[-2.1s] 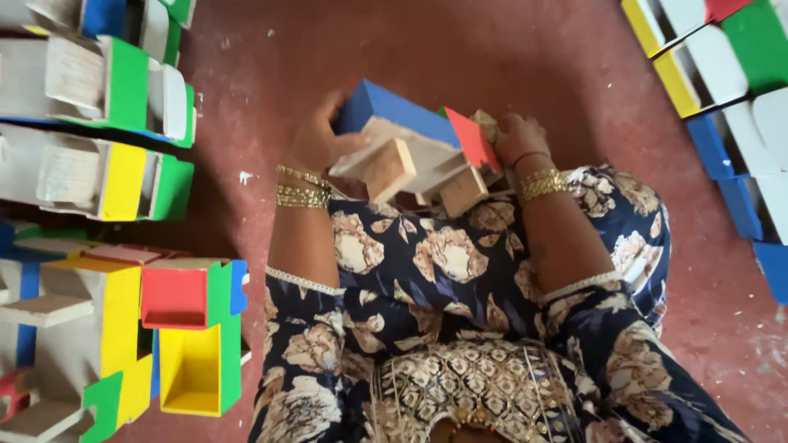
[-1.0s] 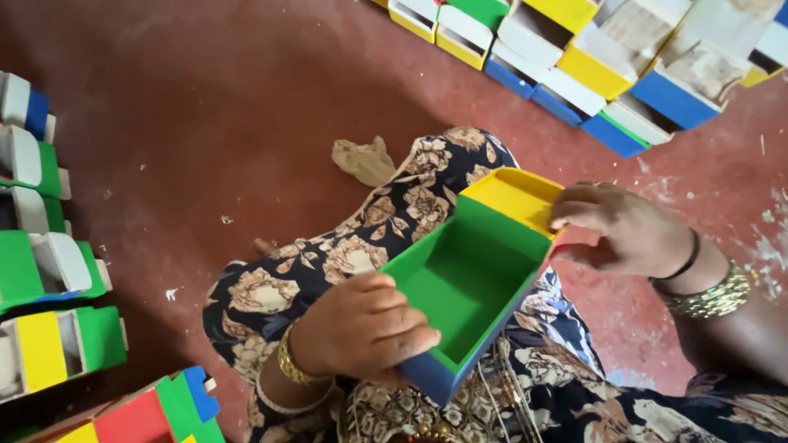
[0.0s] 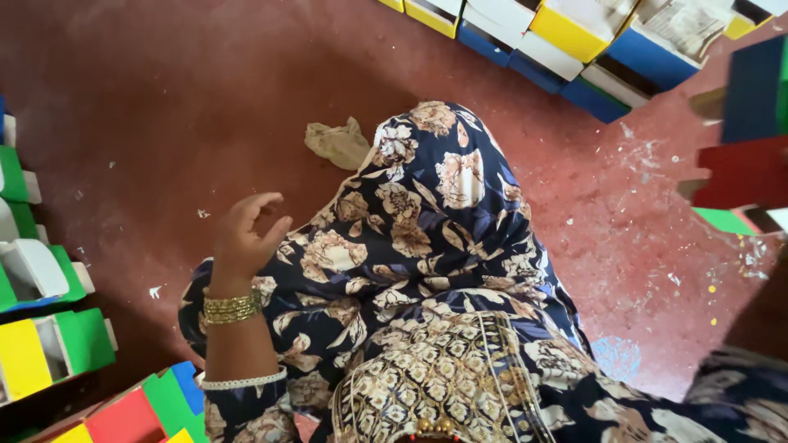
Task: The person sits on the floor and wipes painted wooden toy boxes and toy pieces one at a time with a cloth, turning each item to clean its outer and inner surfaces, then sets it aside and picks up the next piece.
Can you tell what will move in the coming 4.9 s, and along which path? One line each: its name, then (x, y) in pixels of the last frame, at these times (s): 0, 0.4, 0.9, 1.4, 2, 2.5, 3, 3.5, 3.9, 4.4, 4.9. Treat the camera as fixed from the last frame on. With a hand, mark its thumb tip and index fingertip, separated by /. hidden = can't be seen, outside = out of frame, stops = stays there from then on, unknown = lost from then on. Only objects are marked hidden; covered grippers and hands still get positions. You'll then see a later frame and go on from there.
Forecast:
blue wooden toy truck with green bed and yellow roof: (745, 141) (702, 114) (694, 154) (681, 142) hidden hidden hidden hidden hidden hidden hidden
green wooden toy truck with yellow bed and red roof: (142, 418) (142, 418) (142, 418) (142, 418) (142, 418) (142, 418) outside outside outside (217, 138) (288, 177)
beige wiping cloth: (337, 143) (337, 143) (337, 143) (337, 143) (337, 143) (353, 148) (351, 147) (344, 154) (337, 160) (332, 113) (333, 83)
left hand: (289, 219)/(278, 197) (289, 237)/(278, 214) (285, 256)/(275, 233) (284, 262)/(269, 236) (234, 333)/(212, 323) (259, 438)/outside outside (251, 427)/outside (228, 428)/outside (242, 180)/(231, 160) (308, 191)/(327, 192)
right hand: (737, 135)/(759, 130) (712, 109)/(720, 107) (689, 129)/(707, 116) (678, 149)/(691, 135) (351, 158)/(335, 132) (346, 147)/(335, 125) (357, 160)/(344, 138) (356, 166)/(341, 153) (348, 170)/(339, 158) (343, 108)/(341, 90) (355, 93)/(356, 54)

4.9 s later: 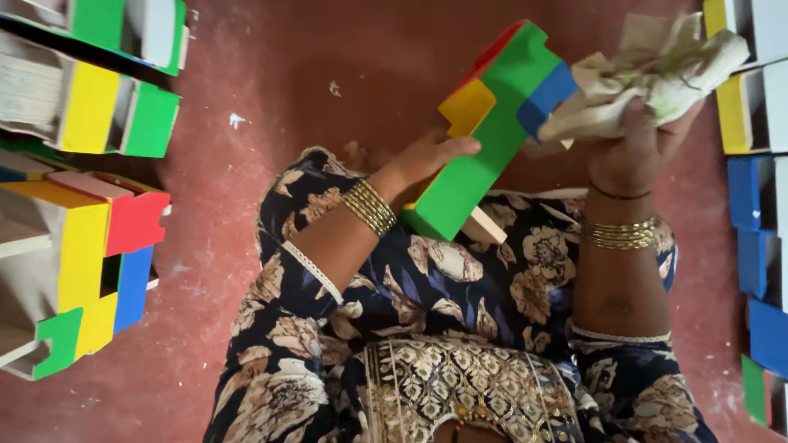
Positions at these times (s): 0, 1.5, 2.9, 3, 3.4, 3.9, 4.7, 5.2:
green wooden toy truck with yellow bed and red roof: (489, 129) (489, 141) (497, 94) (496, 94) (491, 109) (481, 102) (487, 98) (474, 92)
beige wiping cloth: (640, 80) (564, 156) (432, 141) (445, 132) (554, 94) (624, 69) (481, 126) (551, 48)
left hand: (474, 143)/(482, 152) (465, 254)/(459, 212) (439, 173)/(432, 124) (440, 175)/(433, 122) (450, 167)/(438, 110) (444, 150)/(418, 79) (433, 155)/(413, 89) (431, 136)/(411, 67)
right hand: (631, 101)/(680, 58) (569, 169)/(561, 138) (443, 176)/(430, 146) (460, 147)/(456, 121) (558, 70)/(567, 65) (655, 39)/(683, 23) (480, 145)/(485, 116) (538, 63)/(547, 38)

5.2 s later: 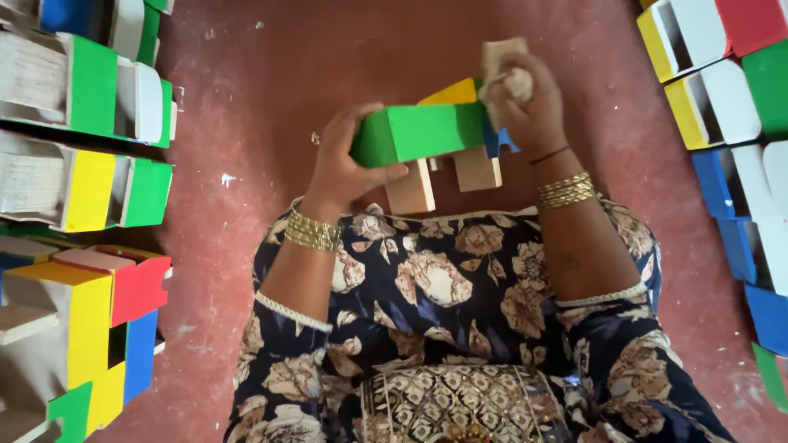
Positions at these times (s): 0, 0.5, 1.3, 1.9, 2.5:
beige wiping cloth: (506, 76) (519, 67) (507, 93) (413, 144) (504, 104)
left hand: (406, 170)/(379, 111) (395, 156)/(369, 103) (401, 151)/(374, 101) stops
right hand: (497, 91)/(502, 68) (507, 76)/(512, 57) (497, 100)/(503, 86) (405, 170)/(399, 146) (504, 96)/(516, 81)

